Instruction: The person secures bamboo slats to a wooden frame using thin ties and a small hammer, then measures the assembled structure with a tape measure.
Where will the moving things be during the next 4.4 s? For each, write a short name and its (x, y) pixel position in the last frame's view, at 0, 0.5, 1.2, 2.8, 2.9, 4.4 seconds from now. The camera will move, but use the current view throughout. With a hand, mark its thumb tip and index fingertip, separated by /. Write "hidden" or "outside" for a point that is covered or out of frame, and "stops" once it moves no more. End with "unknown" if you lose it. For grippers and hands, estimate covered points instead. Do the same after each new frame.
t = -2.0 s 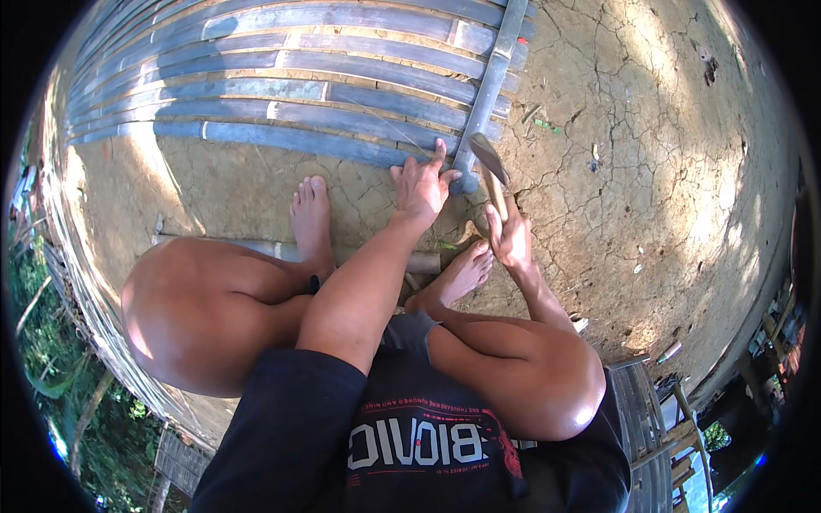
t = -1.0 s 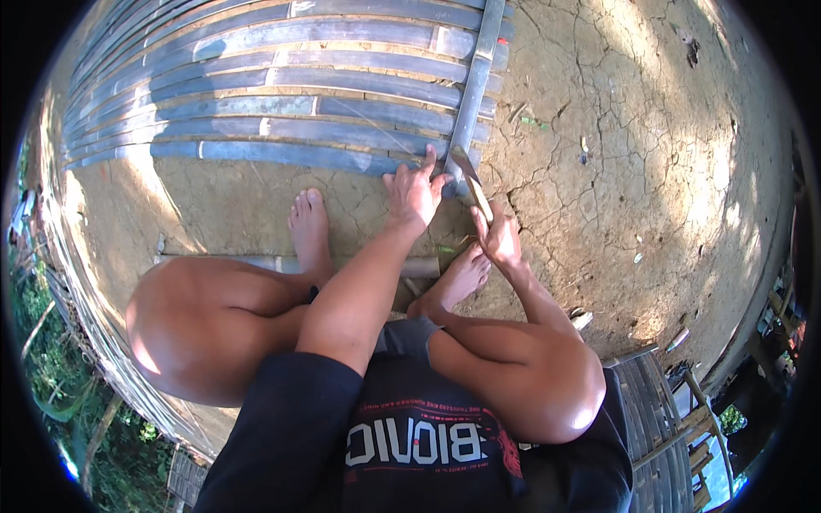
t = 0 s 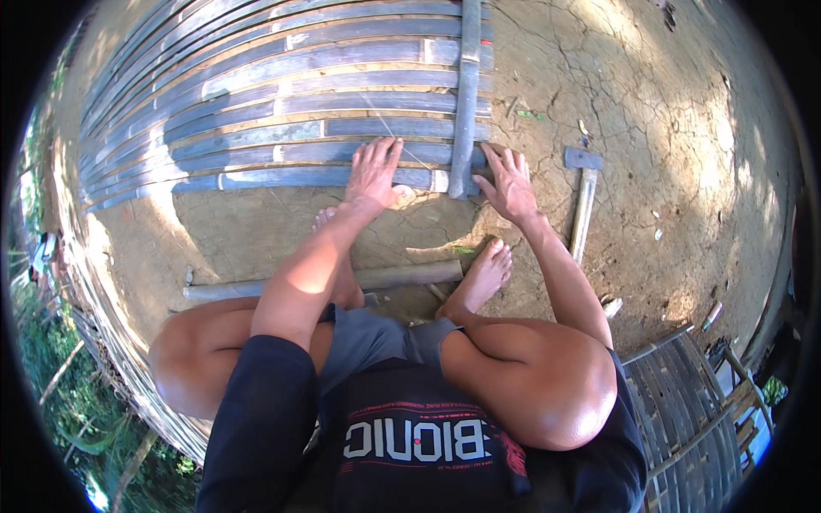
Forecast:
short tan bamboo crosspiece: (359, 280) (359, 280) (359, 280) (210, 367) (161, 379) outside
left hand: (404, 190)/(400, 137) (398, 183)/(401, 139) (369, 169)/(373, 136) (205, 362)/(210, 367) (165, 376)/(168, 379) (222, 165)/(226, 151)
right hand: (479, 180)/(488, 143) (482, 173)/(487, 142) (485, 162)/(487, 135) unknown

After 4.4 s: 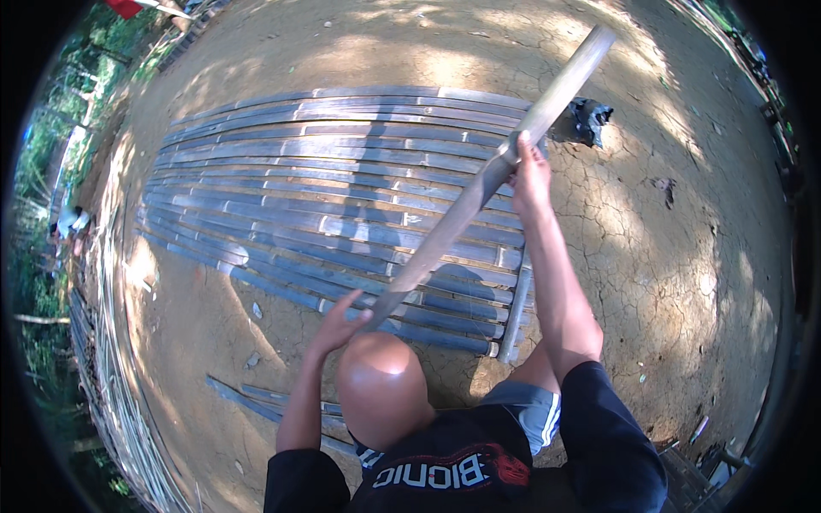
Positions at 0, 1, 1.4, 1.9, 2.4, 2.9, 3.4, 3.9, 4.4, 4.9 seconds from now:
short tan bamboo crosspiece: (494, 173) (242, 307) (201, 215) (308, 166) (305, 190) (325, 187) (333, 216) (327, 223) (332, 198) (332, 198)
left hand: (372, 309)/(369, 296) (309, 440)/(327, 446) (253, 329)/(265, 330) (305, 284)/(314, 292) (298, 345)/(301, 343) (325, 295)/(332, 302) (321, 305)/(325, 303) (321, 316)/(323, 310) (310, 299)/(313, 296) (309, 294)/(314, 297)
right hand: (530, 131)/(519, 143) (597, 347)/(587, 345) (548, 232)/(545, 226) (305, 257)/(307, 257) (318, 268)/(319, 267) (330, 264)/(329, 264) (335, 268)/(336, 268) (333, 265)/(336, 271) (350, 285)/(355, 284) (338, 311)/(346, 297)

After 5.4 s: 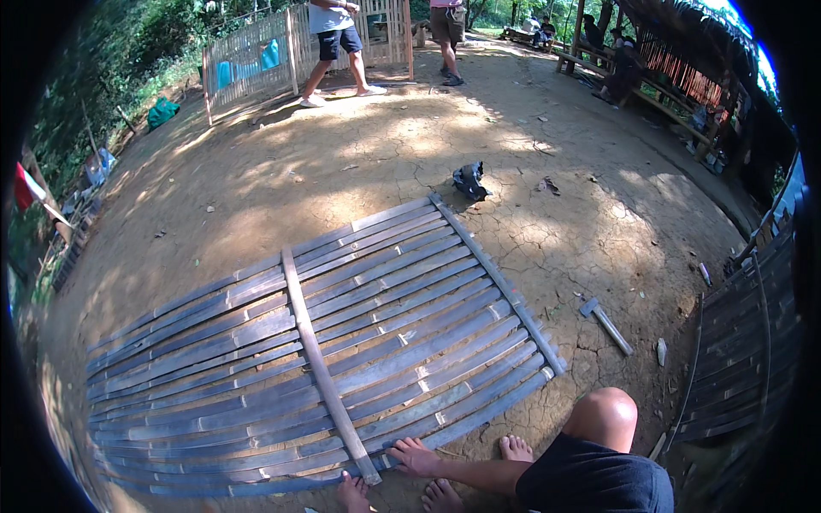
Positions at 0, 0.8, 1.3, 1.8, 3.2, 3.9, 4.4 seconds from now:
left hand: (345, 471)/(354, 475) (348, 472)/(354, 476) (349, 473)/(354, 478) (353, 471)/(355, 476) (359, 474)/(365, 477) (320, 472)/(313, 456) (320, 470)/(312, 456)
right hand: (404, 467)/(394, 450) (405, 468)/(394, 452) (404, 470)/(394, 453) (405, 469)/(396, 452) (412, 466)/(401, 451) (412, 443)/(404, 427) (414, 442)/(404, 428)

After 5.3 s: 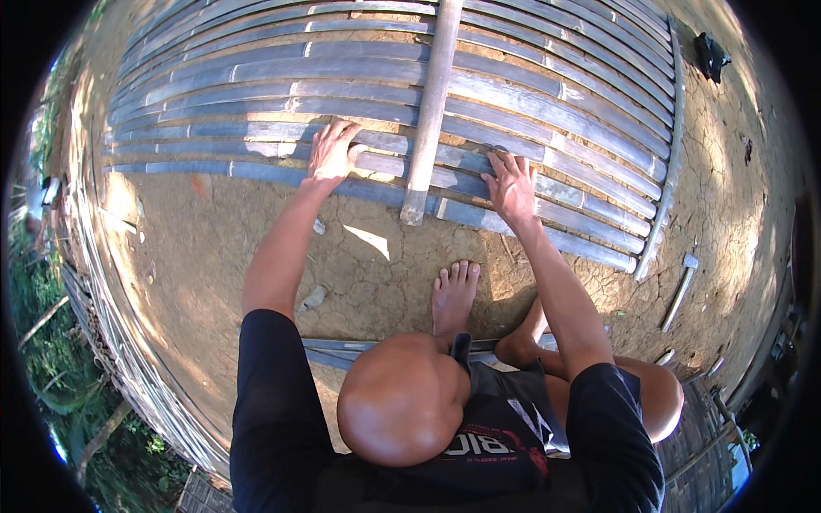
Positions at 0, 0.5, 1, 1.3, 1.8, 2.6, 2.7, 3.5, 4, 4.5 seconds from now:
left hand: (361, 146)/(359, 125) (362, 143)/(360, 125) (365, 133)/(362, 113) (365, 124)/(369, 100) (362, 122)/(366, 100) (364, 122)/(371, 98) (363, 123)/(368, 99) (363, 117)/(366, 96) (364, 101)/(367, 82) (367, 102)/(366, 83)
right hand: (488, 176)/(493, 153) (489, 175)/(494, 154) (495, 162)/(501, 142) (495, 152)/(501, 130) (492, 151)/(498, 131) (495, 153)/(500, 131) (494, 152)/(499, 130) (506, 139)/(511, 119) (511, 132)/(516, 116) (511, 133)/(517, 116)

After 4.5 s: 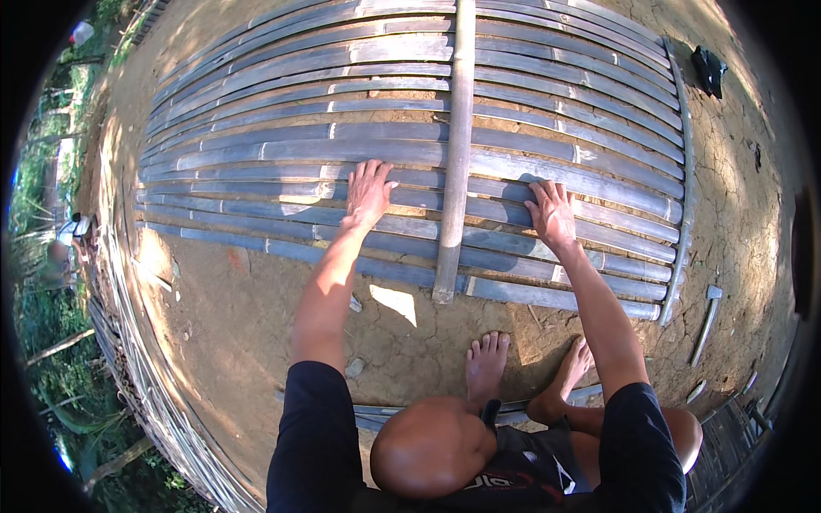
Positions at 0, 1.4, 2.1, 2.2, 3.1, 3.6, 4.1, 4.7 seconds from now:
short tan bamboo crosspiece: (459, 145) (459, 145) (450, 125) (453, 125) (450, 114) (448, 123) (453, 150) (461, 143)
left hand: (394, 184)/(390, 165) (397, 138)/(400, 121) (469, 128)/(452, 101) (471, 132)/(453, 104) (470, 164)/(453, 121) (469, 135)/(450, 107) (459, 128)/(440, 104) (450, 250)/(436, 240)
right hand: (531, 203)/(535, 184) (539, 156)/(539, 138) (504, 134)/(509, 111) (487, 124)/(491, 99) (449, 101)/(453, 91) (542, 164)/(540, 163) (453, 289)/(457, 281) (454, 267)/(457, 271)

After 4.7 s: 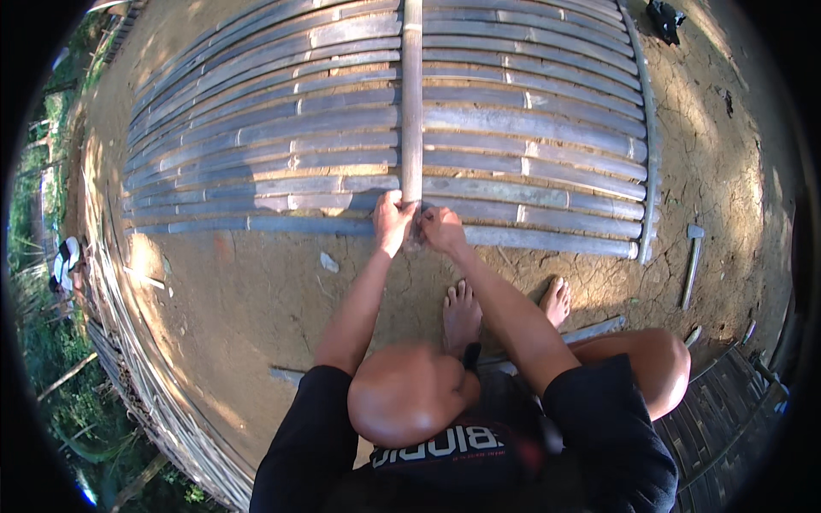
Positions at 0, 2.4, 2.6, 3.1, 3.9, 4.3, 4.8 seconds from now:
left hand: (412, 206)/(397, 198) (388, 241)/(390, 220) (387, 241)/(389, 220) (385, 238)/(390, 218) (375, 212)/(376, 191) stops
right hand: (417, 222)/(421, 226) (432, 244)/(431, 222) (431, 245)/(430, 221) (432, 233)/(437, 210) (442, 212)/(441, 203) stops

